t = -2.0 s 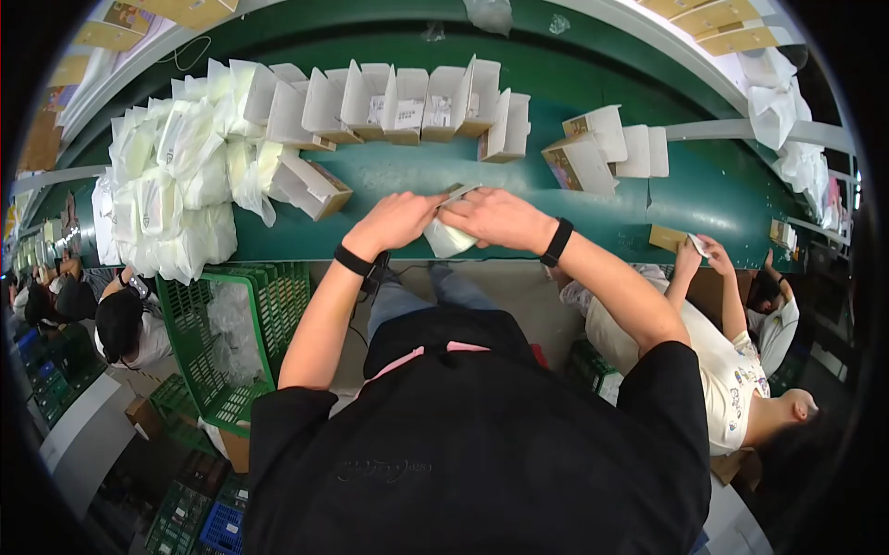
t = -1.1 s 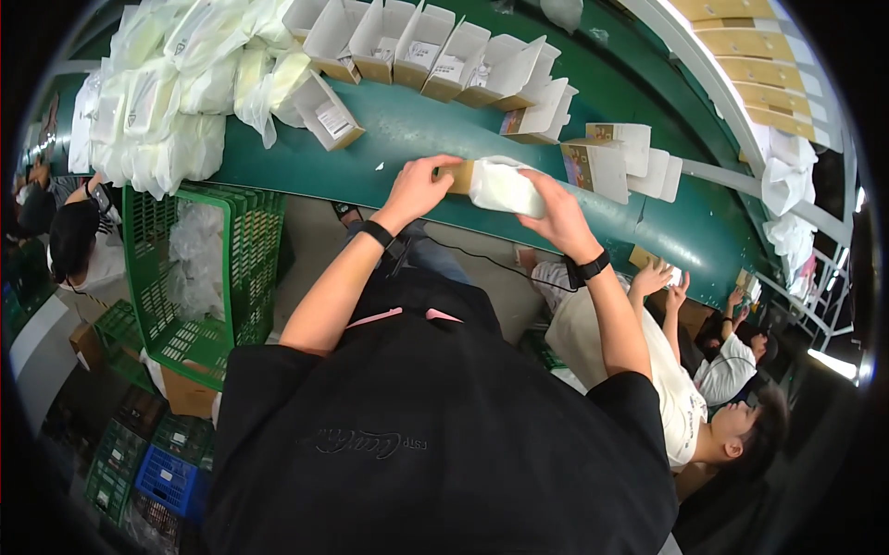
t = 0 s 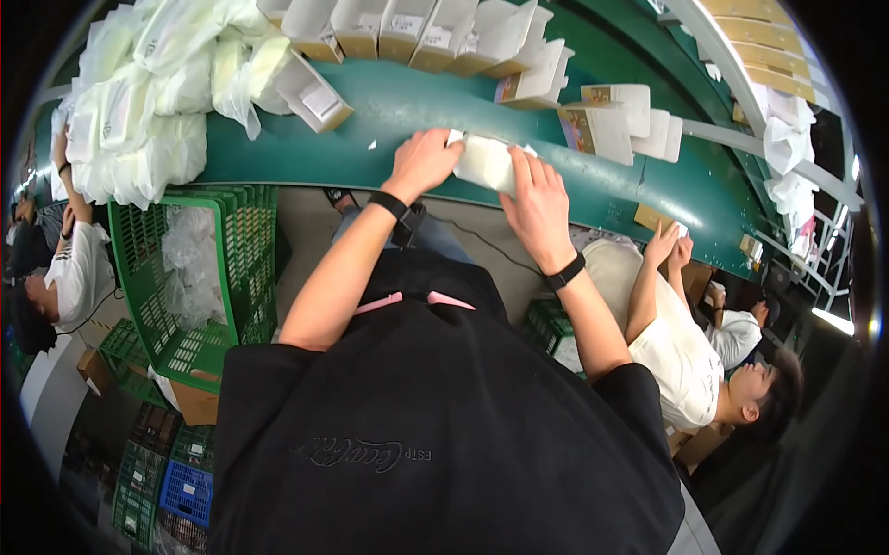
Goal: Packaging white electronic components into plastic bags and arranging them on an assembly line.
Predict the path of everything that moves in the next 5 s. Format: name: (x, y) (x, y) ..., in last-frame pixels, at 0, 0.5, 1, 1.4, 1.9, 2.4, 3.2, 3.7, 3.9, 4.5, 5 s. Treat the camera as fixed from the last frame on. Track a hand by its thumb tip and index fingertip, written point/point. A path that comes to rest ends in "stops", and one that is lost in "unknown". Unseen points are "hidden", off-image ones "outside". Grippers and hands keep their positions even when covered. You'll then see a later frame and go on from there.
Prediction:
open tan cardboard box: (465, 153) (469, 152) (460, 155) (471, 153) (483, 167) (506, 151) (637, 195) (651, 208) stops
white device in plastic bag: (488, 162) (489, 161) (479, 166) (461, 155) (453, 156) (483, 146) (640, 199) hidden hidden hidden hidden
open tan cardboard box: (313, 94) (313, 94) (313, 94) (313, 94) (313, 94) (313, 94) (313, 94) (316, 114) (302, 178) (221, 187) (286, 133)
white device in plastic bag: (268, 72) (268, 72) (268, 72) (268, 72) (268, 72) (268, 72) (268, 72) (268, 72) (268, 72) (290, 122) (368, 149)
left hand: (457, 142)/(451, 140) (460, 161)/(448, 170) (443, 178)/(440, 171) (444, 147)/(435, 143) (447, 158)/(434, 153) (447, 156)/(437, 158) (566, 208)/(563, 204) (296, 99)/(306, 91) (262, 190)/(263, 182) (200, 196)/(198, 185) (259, 145)/(246, 115)
right hand: (509, 193)/(515, 147) (501, 189)/(514, 149) (483, 191)/(494, 150) (466, 180)/(479, 145) (447, 169)/(468, 140) (466, 173)/(483, 144) (637, 210)/(648, 209) (470, 126)/(461, 125) (317, 89)/(303, 79) (325, 125)/(324, 98) (393, 174)/(406, 136)

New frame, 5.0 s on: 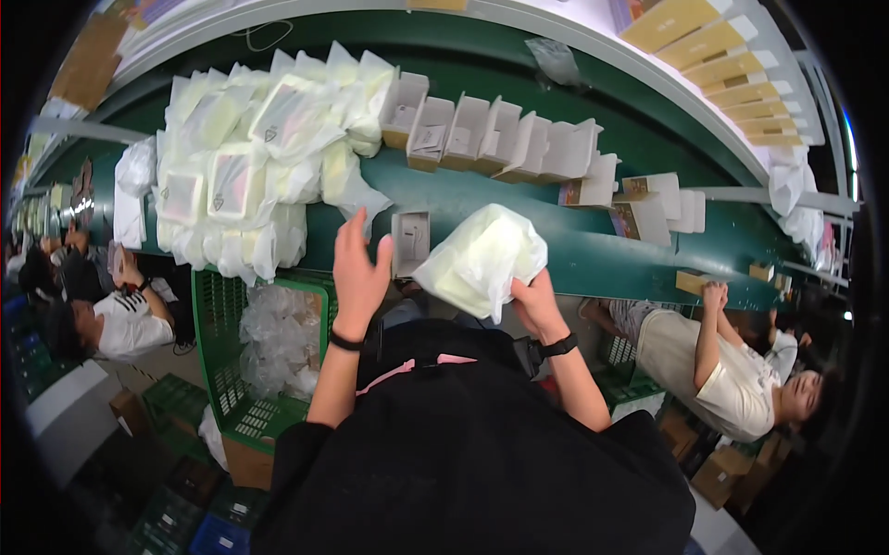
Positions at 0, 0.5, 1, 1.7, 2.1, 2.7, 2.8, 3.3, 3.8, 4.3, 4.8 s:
open tan cardboard box: (410, 241) (410, 241) (416, 242) (412, 233) (417, 235) (413, 237) (427, 237) (430, 249) (429, 271) (440, 271) (450, 251)
white device in plastic bag: (483, 259) (444, 319) (472, 244) (432, 237) (437, 232) (429, 232) (437, 226) (439, 243) (429, 264) (444, 255) (448, 245)
left hand: (386, 248)/(371, 220) (424, 334)/(416, 275) (407, 255)/(395, 246) (422, 253)/(413, 247) (430, 247)/(427, 246) (418, 243)/(417, 235) (404, 217)/(396, 201) (424, 238)/(432, 219) (428, 251)/(417, 246) (425, 242)/(419, 241) (432, 259)/(419, 248)
right hand: (503, 279)/(506, 247) (482, 331)/(460, 278) (481, 264)/(512, 238) (431, 243)/(461, 215) (439, 233)/(460, 200) (428, 245)/(430, 238) (460, 226)/(474, 207) (440, 263)/(452, 235) (442, 279)/(447, 251) (443, 289)/(437, 273) (433, 308)/(454, 280)

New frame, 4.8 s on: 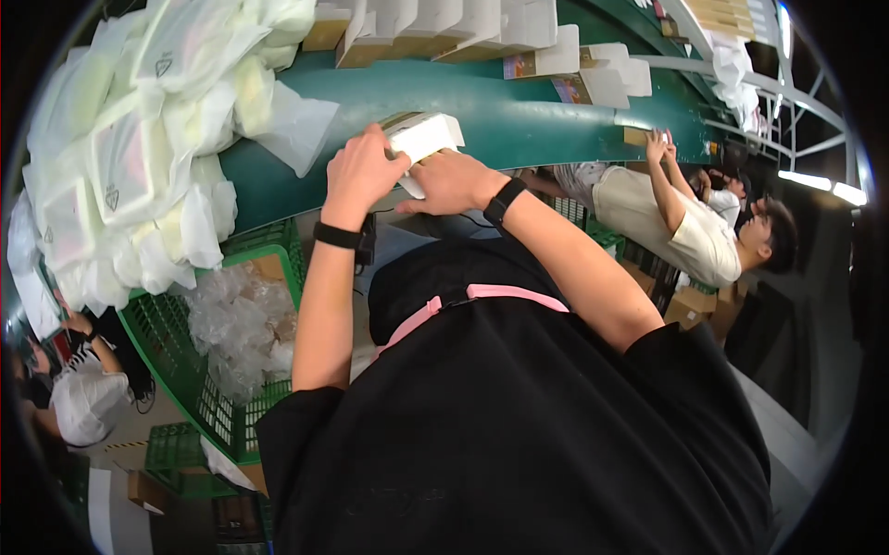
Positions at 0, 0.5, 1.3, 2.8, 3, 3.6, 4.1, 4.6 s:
open tan cardboard box: (424, 146) (427, 152) (436, 163) (663, 148) stops
white device in plastic bag: (424, 139) (426, 148) (425, 158) hidden hidden hidden hidden hidden
open tan cardboard box: (545, 53) (545, 53) (545, 53) (569, 56) (561, 79) (358, 232) (321, 141) (323, 131)
white device in plastic bag: (278, 111) (278, 111) (278, 111) (278, 111) (278, 111) (294, 100) (504, 149) (568, 223)
left hand: (408, 159)/(386, 151) (392, 171)/(381, 159) (388, 177)/(381, 159) (557, 70)/(535, 75) (544, 101)/(529, 109) (358, 266)/(355, 286) (327, 172)/(318, 196) (452, 208)/(430, 129)
right hand: (419, 215)/(429, 178) (418, 221)/(424, 184) (428, 220)/(420, 182) (630, 150)/(626, 157) (639, 143)/(638, 146) (321, 101)/(321, 99) (524, 125)/(511, 115) (590, 156)/(569, 143)

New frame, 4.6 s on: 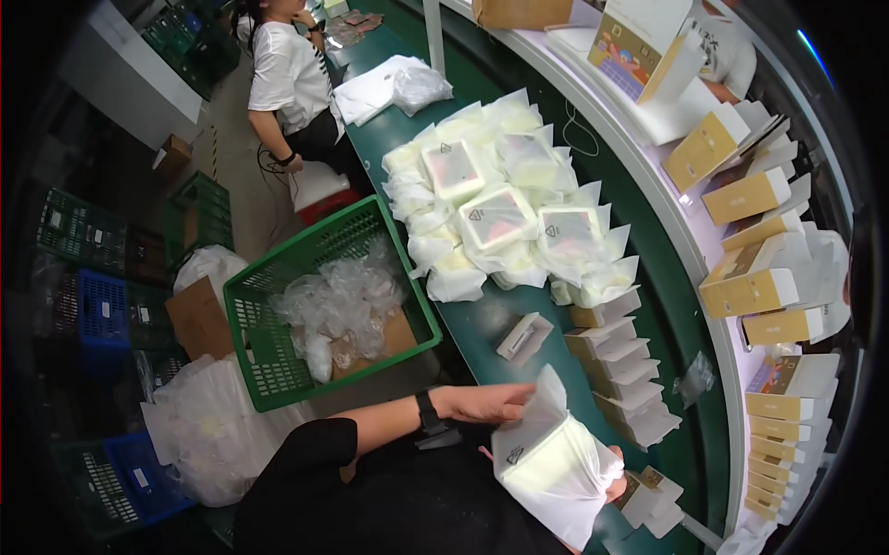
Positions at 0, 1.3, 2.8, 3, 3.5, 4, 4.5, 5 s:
open tan cardboard box: (525, 339) (525, 339) (529, 335) (529, 339) (542, 363) (549, 381) (542, 380) (536, 380)
white device in plastic bag: (558, 465) (564, 439) (525, 344) (518, 348) (543, 375) (554, 396) (557, 383) (549, 376)
left hand: (527, 420)/(556, 394) (513, 438)/(522, 405) (509, 315)/(521, 303) (503, 322)/(513, 317) (534, 354)/(549, 359) (533, 371)/(542, 374) (547, 365)/(556, 366) (533, 364)/(540, 352)
right hand: (592, 478)/(591, 463) (535, 472)/(564, 423) (502, 368)/(530, 345) (498, 377)/(520, 346) (528, 403)/(536, 374) (531, 420)/(537, 391) (539, 415)/(551, 390) (539, 399)/(550, 385)

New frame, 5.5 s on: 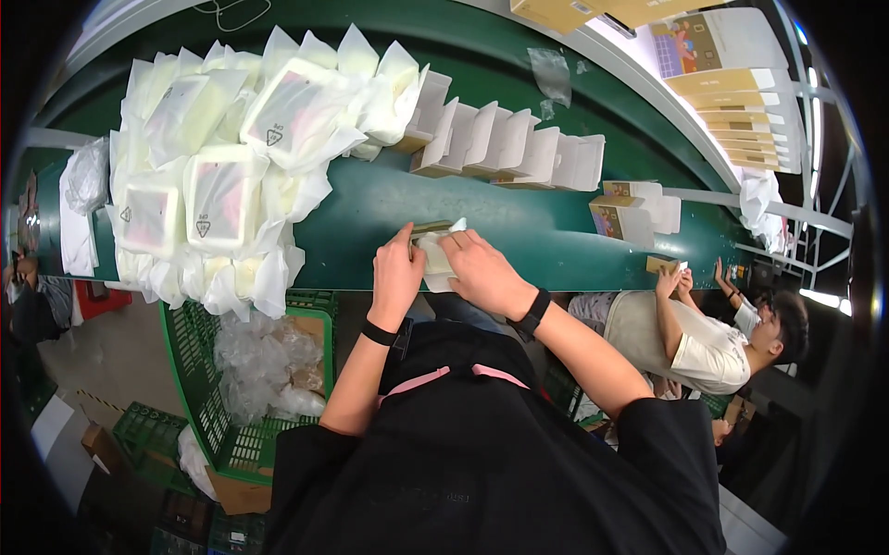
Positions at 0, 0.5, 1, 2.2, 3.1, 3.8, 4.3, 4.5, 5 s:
open tan cardboard box: (438, 250) (429, 260) (417, 262) (411, 264) (473, 276) (482, 271) (482, 268) (487, 278) (497, 273)
white device in plastic bag: (438, 255) (437, 258) (436, 260) (448, 259) (533, 271) (532, 274) (527, 271) (534, 282) (551, 270)
left hand: (412, 248)/(408, 226) (420, 250)/(424, 233) (417, 256)/(424, 241) (424, 257)/(439, 242) (539, 247)/(530, 246) (528, 254)/(524, 252) (534, 253)/(528, 253) (533, 255)/(527, 251) (534, 243)/(531, 253)
right hand: (456, 266)/(451, 242) (435, 266)/(432, 251) (455, 282)/(450, 265) (447, 287)/(472, 255) (541, 283)/(543, 265) (550, 289)/(546, 273) (536, 285)/(535, 271) (543, 286)/(542, 272) (555, 302)/(564, 260)

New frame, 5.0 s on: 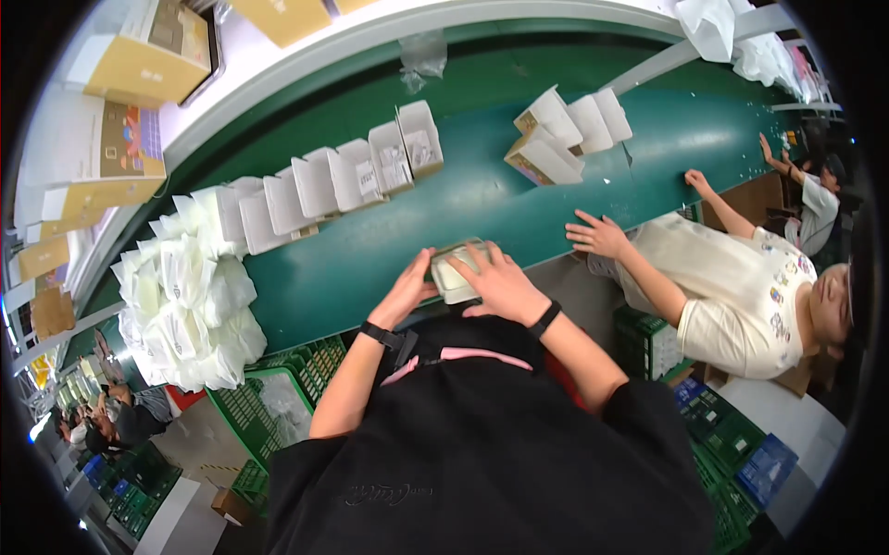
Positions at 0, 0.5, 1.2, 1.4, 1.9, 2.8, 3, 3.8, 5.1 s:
open tan cardboard box: (460, 271) (549, 236) (669, 189) stops
open tan cardboard box: (543, 158) (543, 158) (489, 193) (492, 184) (466, 187) (440, 153) stops
open tan cardboard box: (420, 137) (420, 137) (414, 160) (436, 214) (445, 217) (406, 186) stops
open tan cardboard box: (265, 222) (265, 222) (265, 222) (265, 222) (265, 222) (265, 234) (271, 264) (281, 314) (282, 329)
white device in plastic bag: hidden hidden hidden hidden (217, 223) (217, 223) (217, 223) (280, 216) (317, 284)
left hand: (425, 250)/(442, 254) (398, 192)/(385, 165) (417, 194)/(416, 182) (400, 220)/(410, 210) (305, 251)/(294, 240) (255, 245)/(252, 250) (268, 287)/(263, 295) (288, 337)/(285, 346) (305, 367)/(313, 377)
right hand: (468, 305)/(450, 259) (500, 196)/(512, 161) (498, 224)/(494, 221) (517, 211)/(510, 208) (480, 218)/(481, 201) (392, 202)/(387, 191) (263, 229)/(258, 207) (270, 206)/(269, 166) (294, 303)/(285, 296)

